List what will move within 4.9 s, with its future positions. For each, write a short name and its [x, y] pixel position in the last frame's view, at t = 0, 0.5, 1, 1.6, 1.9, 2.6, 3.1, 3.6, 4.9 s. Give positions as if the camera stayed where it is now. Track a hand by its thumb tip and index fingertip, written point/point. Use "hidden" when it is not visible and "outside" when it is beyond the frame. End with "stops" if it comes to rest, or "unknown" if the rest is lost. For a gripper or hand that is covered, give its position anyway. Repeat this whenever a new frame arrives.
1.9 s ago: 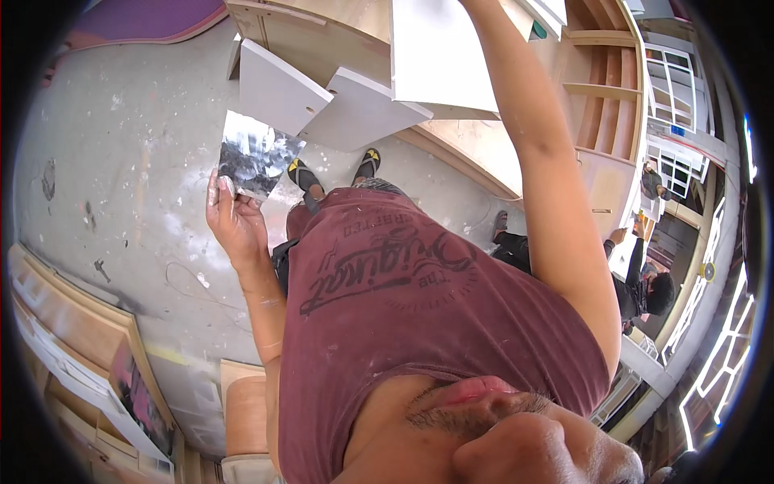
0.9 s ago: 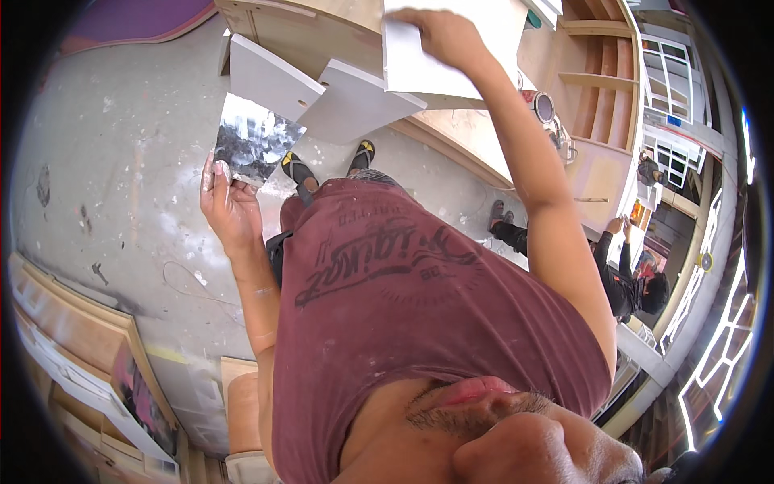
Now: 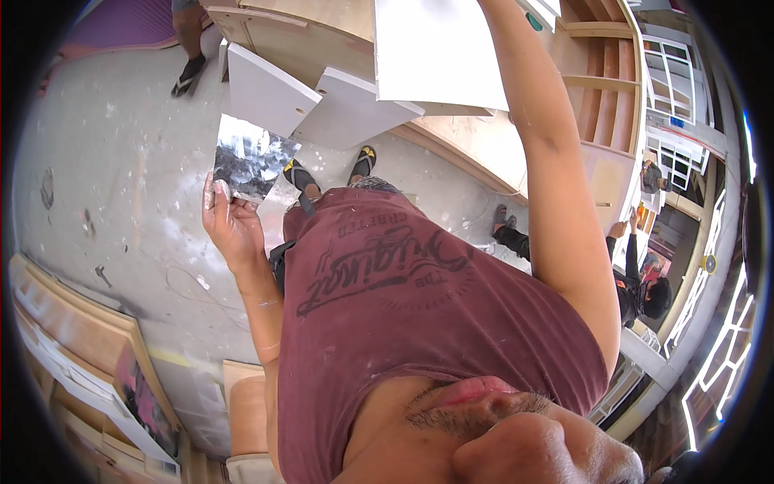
putty-smeared metal scraper plate: [253, 157] [259, 149] [260, 147] [254, 152] [255, 152] [257, 152] [258, 145] [253, 140] [258, 144]
putty-smeared metal scraper plate: [411, 32] [413, 34] [415, 27] [417, 18] [418, 14] hidden hidden hidden hidden
left hand: [216, 185]/[217, 165] [218, 177]/[221, 155] [217, 171]/[222, 148] [214, 178]/[216, 158] [217, 177]/[220, 155] [217, 179]/[220, 156] [216, 168]/[222, 148] [208, 167]/[214, 143] [211, 169]/[216, 144]
right hand: outside [444, 46]/[407, 32] [464, 9]/outside outside [443, 22]/[412, 11] outside [480, 7]/outside [498, 106]/[467, 81] [499, 128]/[468, 113]

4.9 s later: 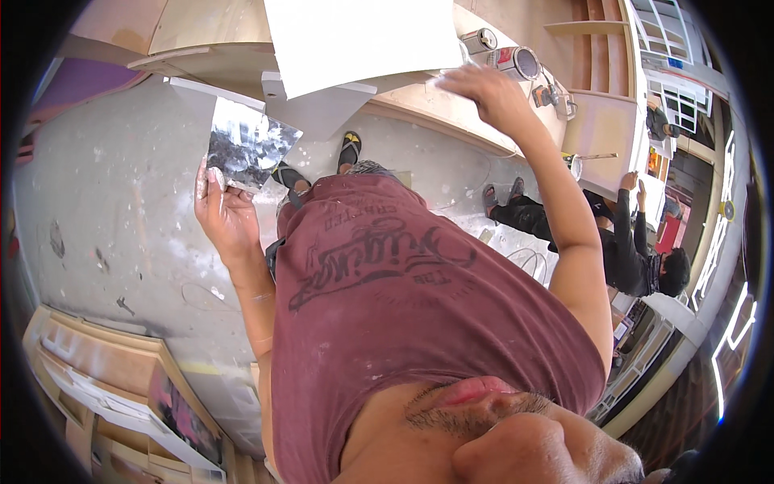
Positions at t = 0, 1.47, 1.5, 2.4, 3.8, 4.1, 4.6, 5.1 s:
putty-smeared metal scraper plate: [249, 143] [241, 149] [242, 149] [279, 142] [219, 155] [205, 136] [158, 133] [145, 139]
putty-smeared metal scraper plate: hidden hidden hidden [316, 157] [351, 68] outside outside hidden
left hand: [210, 171]/[213, 150] [205, 178]/[205, 159] [205, 179]/[204, 159] [255, 154]/[266, 136] [186, 191]/[183, 167] [164, 171]/[167, 149] [125, 144]/[136, 127] [114, 144]/[128, 129]
right hand: [478, 86]/[444, 77] outside outside [355, 187]/[306, 183] [359, 67]/[361, 47] outside outside outside

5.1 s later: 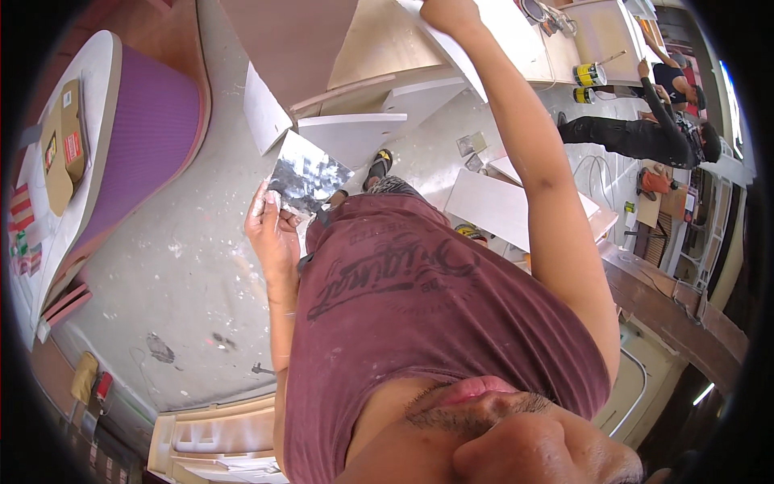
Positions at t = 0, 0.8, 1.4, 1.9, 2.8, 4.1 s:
putty-smeared metal scraper plate: [306, 174] [304, 181] [303, 179] [310, 173] [320, 174] [337, 162]
left hand: [269, 192]/[272, 175] [268, 201]/[267, 183] [267, 199]/[269, 180] [273, 191]/[274, 175] [284, 190]/[282, 177] [302, 180]/[301, 164]
right hand: outside outside outside [444, 9]/[432, 0] outside [448, 53]/[424, 36]

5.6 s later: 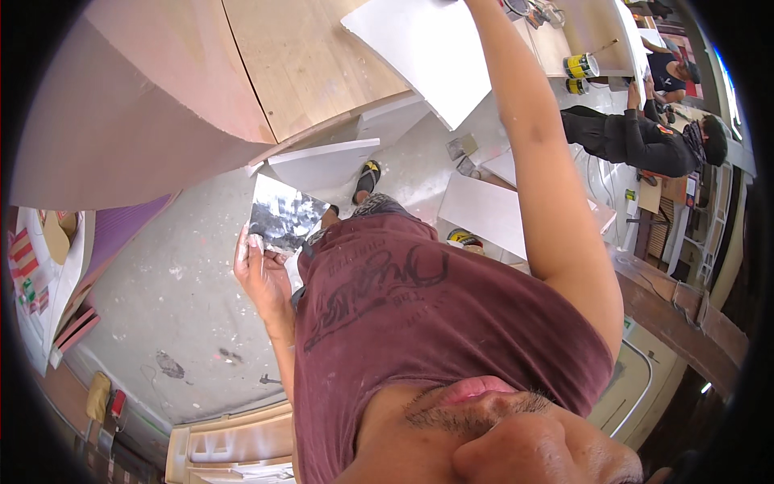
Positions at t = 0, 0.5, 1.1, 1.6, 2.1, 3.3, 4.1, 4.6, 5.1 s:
putty-smeared metal scraper plate: [284, 214] [284, 209] [290, 210] [363, 187] [374, 206] [364, 237] [362, 228] [408, 205] [383, 213]
putty-smeared metal scraper plate: [447, 2] [381, 56] [432, 94] [440, 211] [447, 199] [470, 72] [441, 219] [484, 139] [449, 96]
left hand: [250, 237]/[252, 219] [249, 236]/[249, 217] [254, 231]/[254, 210] [323, 203]/[329, 187] [340, 233]/[335, 211] [333, 259]/[334, 238] [335, 254]/[331, 231] [379, 217]/[383, 201] [354, 224]/[362, 209]
right hand: outside [410, 69]/[379, 51] [461, 99]/[429, 84] [432, 215]/[421, 196] [456, 208]/[427, 196] [468, 113]/[466, 99] [454, 227]/[444, 206] [493, 143]/[486, 129] [466, 106]/[446, 94]

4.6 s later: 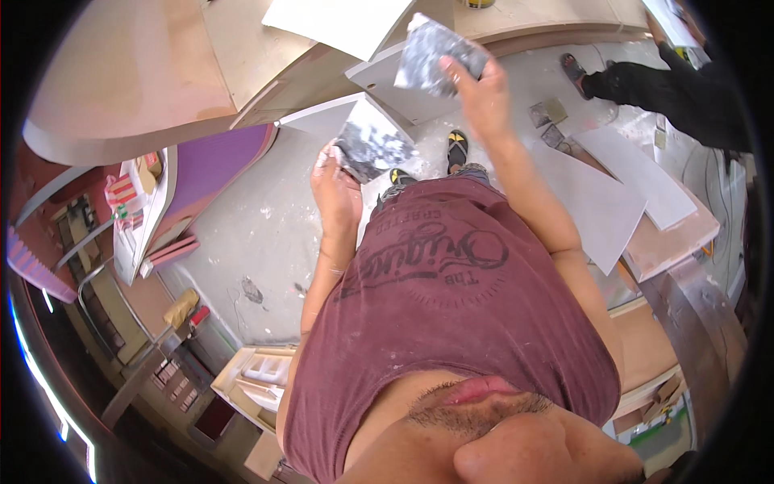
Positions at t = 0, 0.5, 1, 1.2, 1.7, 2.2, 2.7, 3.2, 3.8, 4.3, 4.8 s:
putty-smeared metal scraper plate: [373, 140] [352, 149] [327, 158] [328, 154] [321, 159] [315, 165] [318, 161] [336, 126] [332, 102] [356, 115] [374, 78]
putty-smeared metal scraper plate: [438, 58] [378, 25] [386, 35] [383, 51] [378, 52] [374, 53] [389, 26] [351, 105] [416, 83] [405, 78] [437, 91]
left hand: [331, 148]/[341, 136] [321, 158]/[330, 145] [300, 170]/[307, 159] [302, 166]/[305, 156] [296, 170]/[301, 162] [293, 178]/[295, 171] [291, 173]/[297, 164] [306, 138]/[314, 128] [297, 122]/[303, 103] [323, 117]/[334, 104] [345, 68]/[359, 56]
right hand: [445, 59]/[444, 48] [397, 28]/[380, 24] [413, 41]/[382, 30] [407, 51]/[382, 45] outside [404, 46]/[371, 45] [413, 32]/[384, 23] [358, 122]/[349, 104] [416, 85]/[425, 65] [408, 73]/[409, 58] [438, 89]/[440, 72]

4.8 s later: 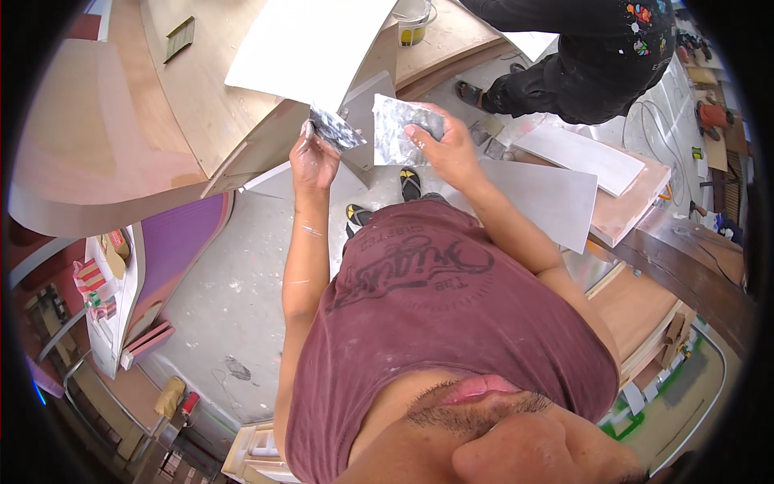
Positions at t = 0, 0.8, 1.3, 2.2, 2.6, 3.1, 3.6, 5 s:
putty-smeared metal scraper plate: [335, 129] [303, 185] [308, 206] [310, 174] [285, 167] [293, 191] [289, 203] [290, 183]
putty-smeared metal scraper plate: [405, 131] [366, 22] [351, 62] [324, 160] [334, 149] [319, 60] [317, 102] [321, 41]
left hand: [307, 123]/[318, 110] [282, 189]/[291, 167] [286, 212]/[292, 193] [282, 192]/[288, 180] [262, 193]/[267, 178] [270, 214]/[274, 200] [268, 226]/[272, 212] [261, 204]/[264, 190]
right hand: [407, 128]/[403, 113] [379, 22]/[373, 20] [383, 14]/[379, 13] [327, 170]/[315, 155] [330, 149]/[330, 137] [321, 61]/[318, 49] [333, 97]/[315, 93] [332, 40]/[322, 38]

